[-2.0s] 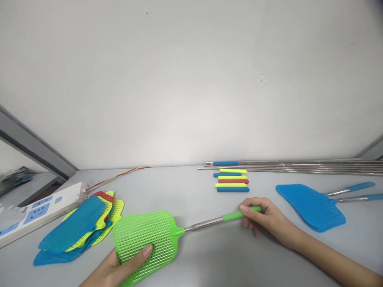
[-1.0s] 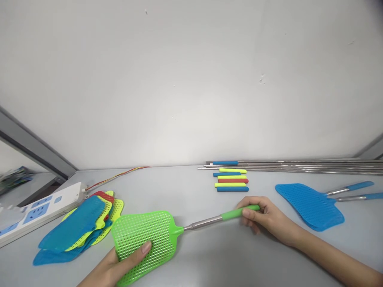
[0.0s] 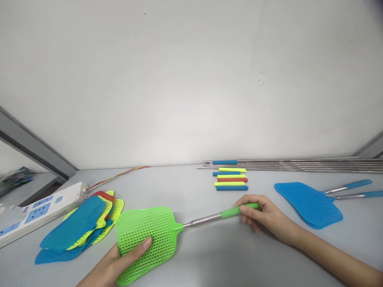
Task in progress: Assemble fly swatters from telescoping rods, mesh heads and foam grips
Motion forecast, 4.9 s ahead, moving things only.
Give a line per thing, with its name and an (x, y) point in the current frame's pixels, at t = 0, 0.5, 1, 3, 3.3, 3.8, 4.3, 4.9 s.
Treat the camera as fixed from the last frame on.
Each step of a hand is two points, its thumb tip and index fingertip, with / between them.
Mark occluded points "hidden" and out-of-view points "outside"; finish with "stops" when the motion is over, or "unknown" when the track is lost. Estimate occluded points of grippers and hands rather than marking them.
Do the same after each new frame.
green fly swatter: (162, 234) (162, 233) (163, 233) (340, 193) (334, 195) (344, 203) (340, 212) (340, 212)
left hand: (150, 236)/(150, 218) (150, 237)/(150, 219) (149, 236)/(146, 218) (339, 192)/(347, 200) (331, 197)/(336, 201) (340, 199)/(334, 198) (312, 188)/(311, 192) (207, 169)/(211, 169)
right hand: (241, 208)/(236, 212) (241, 206)/(236, 211) (243, 203)/(236, 209) (241, 191)/(234, 187) unknown

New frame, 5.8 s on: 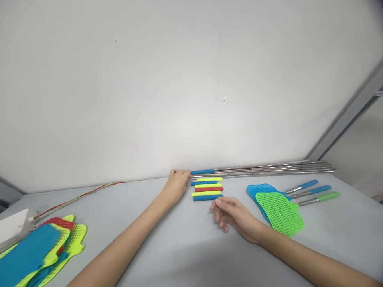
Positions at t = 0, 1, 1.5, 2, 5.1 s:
steel telescoping rod: (257, 168) (295, 139) (283, 165) (236, 208) (234, 270)
left hand: (180, 181)/(190, 181) (186, 167)/(186, 177) (156, 187)/(151, 200) (113, 251)/(122, 241) outside/(148, 285)

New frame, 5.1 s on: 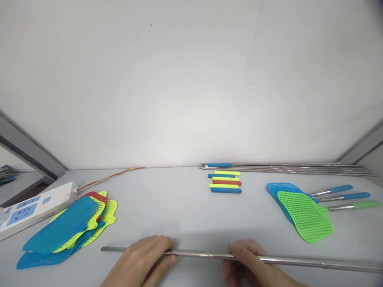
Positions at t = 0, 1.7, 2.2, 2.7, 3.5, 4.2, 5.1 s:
steel telescoping rod: (257, 259) (257, 262) (256, 257) (255, 251) (253, 252) (252, 240) (254, 248)
left hand: (170, 261)/(173, 258) (158, 254)/(154, 262) unknown

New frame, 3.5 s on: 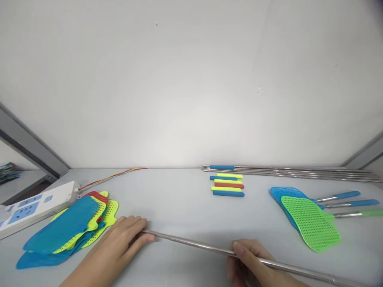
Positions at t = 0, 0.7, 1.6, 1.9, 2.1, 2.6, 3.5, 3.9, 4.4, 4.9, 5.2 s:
steel telescoping rod: (256, 259) (255, 246) (258, 255) (258, 251) (257, 242) (259, 238) (261, 247) (260, 250) (257, 252) (250, 247) (250, 240)
left hand: (153, 241)/(147, 236) (160, 241)/(146, 254) (159, 254)/(147, 267) (160, 254)/(147, 269) (161, 251)/(148, 267) (162, 248)/(150, 264) (159, 259)/(150, 272) (162, 262)/(150, 277) (162, 262)/(152, 278) (163, 261)/(153, 275) (146, 234)/(146, 238)
right hand: (235, 240)/(232, 278) (241, 233)/(239, 268) (241, 238)/(240, 278) (242, 234)/(240, 275) (240, 228)/(239, 267) (240, 224)/(239, 259) (239, 232)/(240, 273) (239, 236)/(239, 278) (239, 238)/(239, 280) (237, 231)/(238, 269) (242, 224)/(242, 262)

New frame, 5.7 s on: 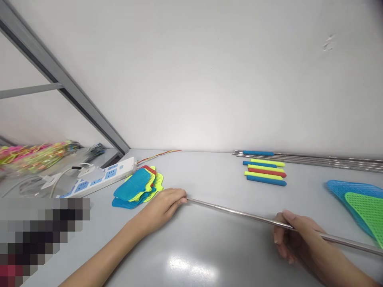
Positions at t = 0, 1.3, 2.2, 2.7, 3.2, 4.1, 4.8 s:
steel telescoping rod: (288, 227) (289, 236) (291, 235) (289, 235) (290, 227) (288, 223) (290, 231)
left hand: (185, 199)/(181, 208) (185, 204)/(182, 215) (191, 215)/(188, 225) (191, 218)/(191, 228) (197, 222)/(192, 232) (185, 201)/(189, 205) (188, 208)/(180, 220)
right hand: (280, 211)/(277, 245) (286, 218)/(284, 257) (285, 218)/(286, 257) (285, 217)/(287, 258) (285, 210)/(288, 248) (283, 209)/(286, 244) (281, 214)/(284, 252)

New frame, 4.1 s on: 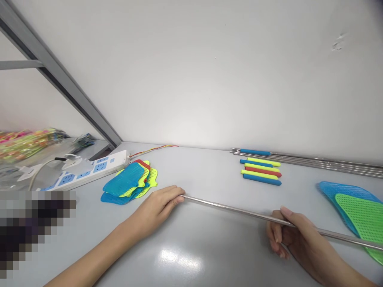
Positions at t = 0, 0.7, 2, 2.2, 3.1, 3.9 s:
steel telescoping rod: (285, 223) (287, 231) (290, 239) (292, 239) (290, 229) (294, 229)
left hand: (181, 198)/(185, 203) (184, 205)/(175, 218) (192, 217)/(182, 230) (192, 219)/(183, 232) (194, 216)/(186, 230) (195, 213)/(191, 226)
right hand: (279, 209)/(281, 244) (278, 214)/(279, 252) (280, 220)/(280, 260) (278, 219)/(280, 258) (274, 211)/(274, 244) (275, 213)/(273, 243)

